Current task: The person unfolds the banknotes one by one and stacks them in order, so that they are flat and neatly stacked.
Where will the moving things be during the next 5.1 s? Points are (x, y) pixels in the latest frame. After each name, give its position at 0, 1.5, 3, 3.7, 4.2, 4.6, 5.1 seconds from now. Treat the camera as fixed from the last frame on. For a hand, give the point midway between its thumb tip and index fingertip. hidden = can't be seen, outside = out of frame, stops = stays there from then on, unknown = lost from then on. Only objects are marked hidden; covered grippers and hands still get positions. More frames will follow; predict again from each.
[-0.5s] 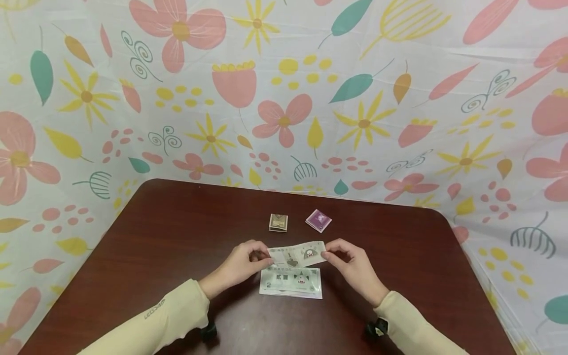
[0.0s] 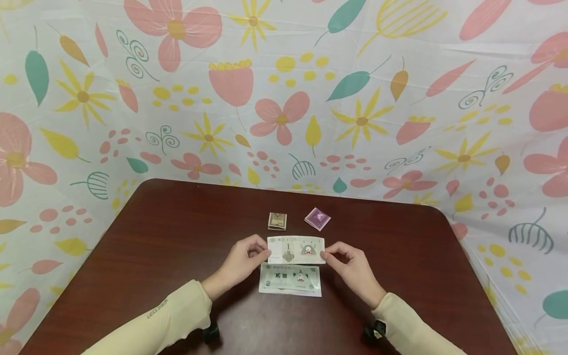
pale olive banknote: (296, 250) (290, 274) (291, 278) stops
left hand: (278, 253) (277, 272) (278, 279) stops
right hand: (330, 254) (320, 278) (325, 282) (323, 266) (332, 237) (337, 220) (334, 218)

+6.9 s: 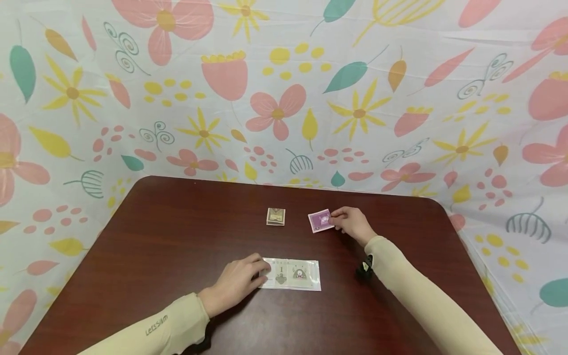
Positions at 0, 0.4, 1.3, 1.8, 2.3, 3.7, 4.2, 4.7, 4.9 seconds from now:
purple banknote: (321, 221) (322, 227) (309, 249) (300, 257) (296, 258) (292, 260) (292, 256) stops
left hand: (277, 274) (277, 275) (278, 275) (284, 267) (295, 256) (290, 255) stops
right hand: (339, 218) (341, 228) (329, 253) (319, 259) (316, 260) (311, 263) (311, 262) stops

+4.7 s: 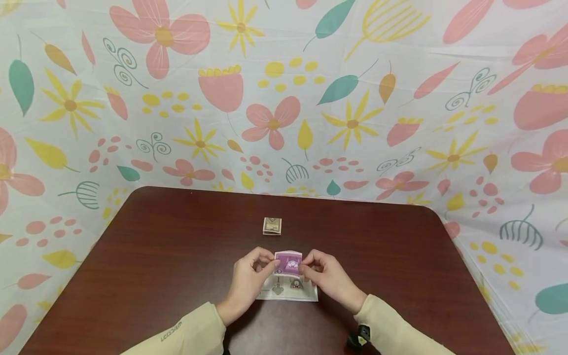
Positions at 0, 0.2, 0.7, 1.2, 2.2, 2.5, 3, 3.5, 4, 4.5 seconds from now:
purple banknote: (288, 263) (289, 262) (288, 261) (291, 265) (285, 262) (286, 270) (286, 279) stops
left hand: (287, 262) (287, 262) (288, 259) (288, 261) (271, 261) (273, 266) (276, 277) (276, 280) stops
right hand: (309, 269) (309, 267) (309, 265) (312, 255) (319, 262) (318, 271) (315, 280) stops

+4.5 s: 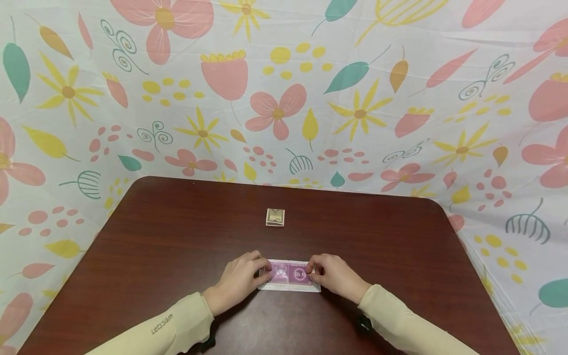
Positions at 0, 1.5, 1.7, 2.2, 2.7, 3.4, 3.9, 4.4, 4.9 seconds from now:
tan-brown banknote: (276, 217) (276, 217) (276, 218) (281, 217) (294, 225) (295, 242) (294, 260) (288, 262) (288, 262)
right hand: (318, 274) (289, 214) (290, 215) (301, 218) (312, 224) (315, 246) (313, 267) (308, 269) (306, 271)

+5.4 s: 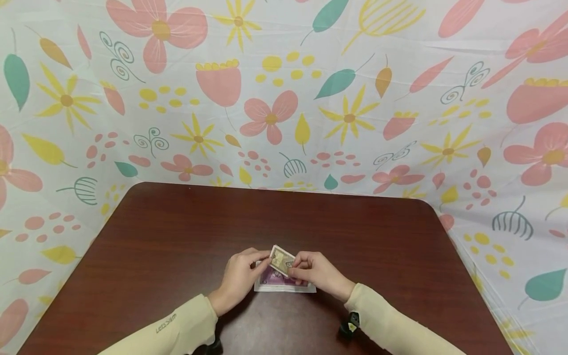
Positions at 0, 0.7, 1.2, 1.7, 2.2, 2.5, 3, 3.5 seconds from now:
tan-brown banknote: (282, 260) (281, 259) (283, 261) (282, 263) (283, 256) (284, 260) (283, 272) hidden
left hand: (281, 257) (280, 258) (280, 260) (277, 261) (270, 259) (272, 261) (274, 273) unknown
right hand: (299, 273) (299, 269) (304, 256) (304, 256) (315, 256) (314, 260) (311, 273) unknown

